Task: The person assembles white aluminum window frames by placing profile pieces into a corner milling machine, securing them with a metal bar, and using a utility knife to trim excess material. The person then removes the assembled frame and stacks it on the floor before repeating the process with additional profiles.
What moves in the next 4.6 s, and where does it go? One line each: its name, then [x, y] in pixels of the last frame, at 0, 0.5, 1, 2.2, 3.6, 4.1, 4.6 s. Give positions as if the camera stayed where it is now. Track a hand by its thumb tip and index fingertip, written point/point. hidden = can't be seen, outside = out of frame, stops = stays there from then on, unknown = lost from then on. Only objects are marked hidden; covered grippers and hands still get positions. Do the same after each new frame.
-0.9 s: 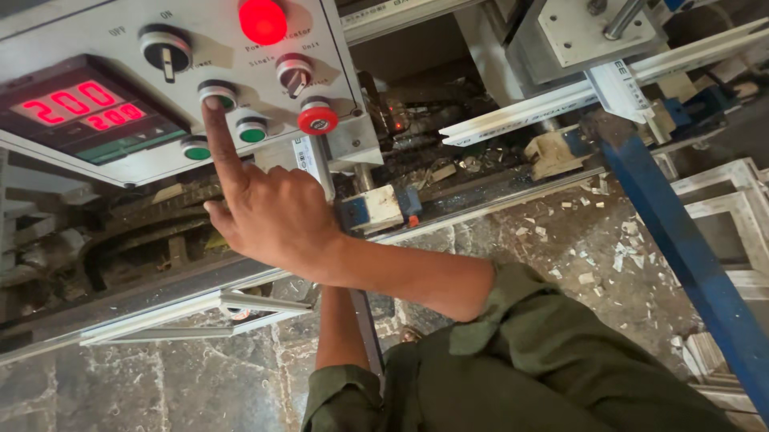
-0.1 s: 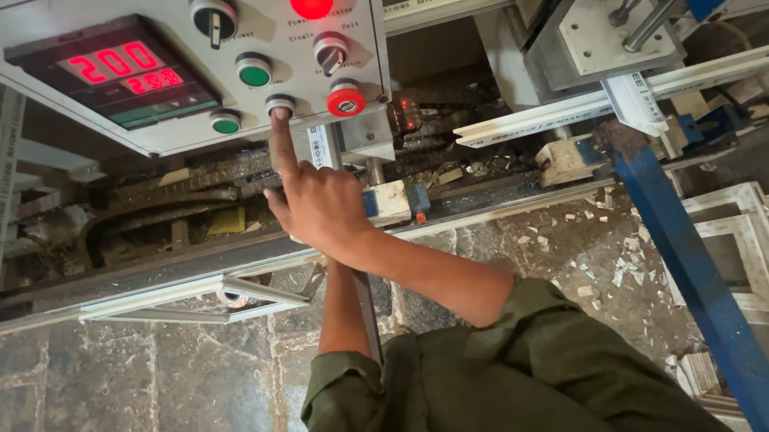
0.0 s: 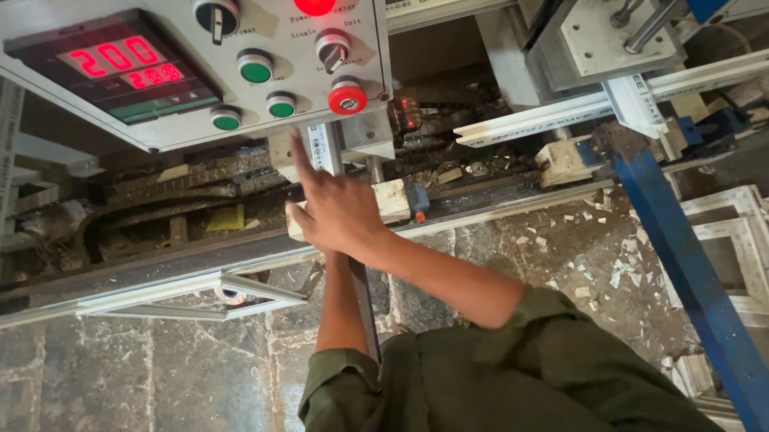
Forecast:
white window frame profile: [320, 150] [322, 171] [321, 175] [324, 196] [324, 192] stops
left hand: [339, 195]/[324, 198] [337, 195]/[317, 195] [335, 195]/[318, 207] [341, 194]/[314, 195] [342, 193]/[317, 197] [344, 192]/[315, 194] [413, 234]/[403, 234]
right hand: [296, 212]/[306, 137] [457, 291]/[453, 279] [477, 263]/[473, 263] [703, 36]/outside [693, 40]/outside [528, 156]/[529, 148] [511, 270]/[507, 267]

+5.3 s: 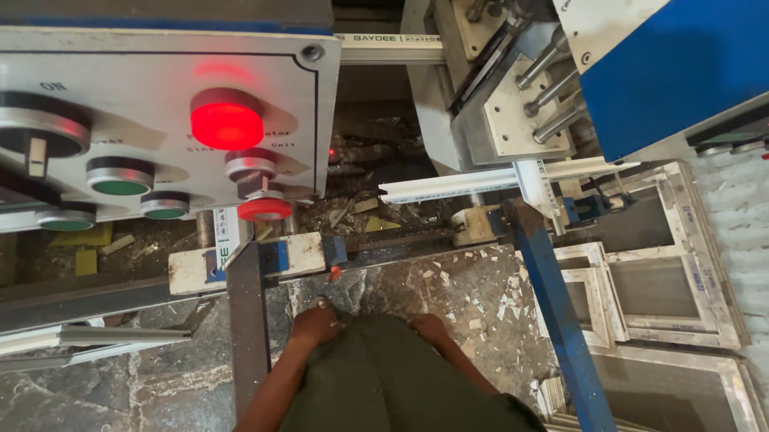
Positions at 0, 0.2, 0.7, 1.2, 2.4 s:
left hand: [343, 325]/[330, 321] [344, 328]/[332, 327] [346, 328]/[334, 329] [347, 329]/[338, 324] [359, 322]/[345, 315]
right hand: [403, 319]/[403, 321] [411, 333]/[413, 331] [402, 329]/[402, 326] [397, 329]/[394, 323] [390, 304]/[391, 306]

